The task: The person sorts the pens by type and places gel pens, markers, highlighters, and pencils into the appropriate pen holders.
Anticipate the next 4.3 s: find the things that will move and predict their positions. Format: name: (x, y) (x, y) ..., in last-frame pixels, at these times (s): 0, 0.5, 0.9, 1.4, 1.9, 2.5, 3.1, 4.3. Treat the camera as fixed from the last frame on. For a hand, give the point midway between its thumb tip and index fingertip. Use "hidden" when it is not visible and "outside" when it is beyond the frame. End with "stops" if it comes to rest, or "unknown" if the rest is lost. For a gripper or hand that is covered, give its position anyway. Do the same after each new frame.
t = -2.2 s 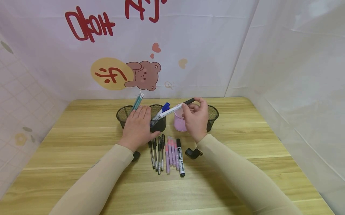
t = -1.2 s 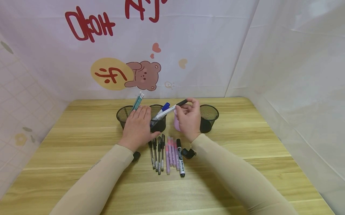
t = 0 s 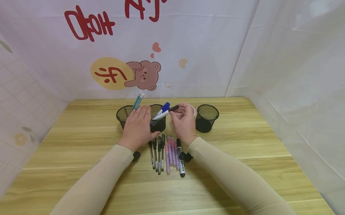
right hand: (174, 109) (171, 111) (170, 112) (167, 112) (166, 114) (169, 115) (172, 129) (177, 146)

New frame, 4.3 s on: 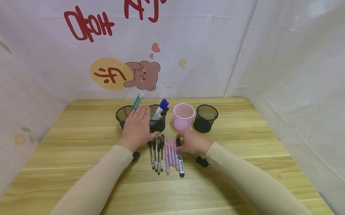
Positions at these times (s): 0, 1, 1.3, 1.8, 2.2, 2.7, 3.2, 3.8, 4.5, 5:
white marker with black cap: (180, 158) (181, 158) (181, 158) (181, 158) (181, 157) (181, 153) (180, 149) (179, 143) (176, 135) (177, 125)
right hand: (176, 146) (177, 148) (178, 148) (177, 147) (178, 147) (179, 142) (179, 137) (179, 131) (180, 124) (185, 115)

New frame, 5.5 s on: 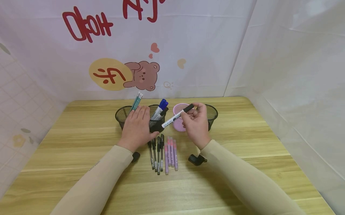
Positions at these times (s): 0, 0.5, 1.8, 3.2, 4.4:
white marker with black cap: (177, 116) (177, 109) (170, 111) (159, 118) (159, 118)
right hand: (187, 108) (188, 103) (179, 105) (169, 110) (174, 111)

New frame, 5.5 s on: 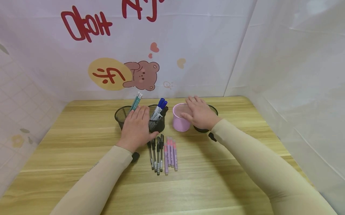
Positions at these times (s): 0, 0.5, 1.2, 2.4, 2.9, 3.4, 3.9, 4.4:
black gel pen: (151, 155) (151, 155) (151, 155) (151, 155) (151, 155) (150, 152) (142, 155) (140, 154)

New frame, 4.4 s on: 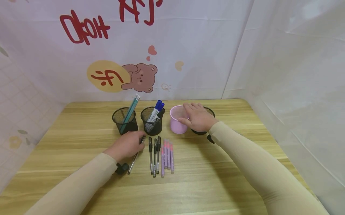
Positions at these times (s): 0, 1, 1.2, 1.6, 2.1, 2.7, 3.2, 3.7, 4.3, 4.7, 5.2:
black gel pen: (136, 156) (145, 145) (146, 143) (150, 136) (156, 127) (157, 113) (159, 109) (165, 112) (170, 115) (173, 116) (177, 118)
left hand: (145, 140) (150, 128) (151, 126) (151, 120) (151, 114) (147, 105) (148, 102) (155, 106) (161, 109) (165, 113) (167, 115)

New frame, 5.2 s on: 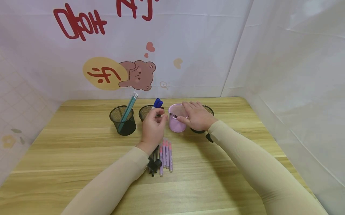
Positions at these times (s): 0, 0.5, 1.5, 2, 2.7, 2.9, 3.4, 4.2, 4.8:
left hand: (166, 114) (162, 120) (151, 138) stops

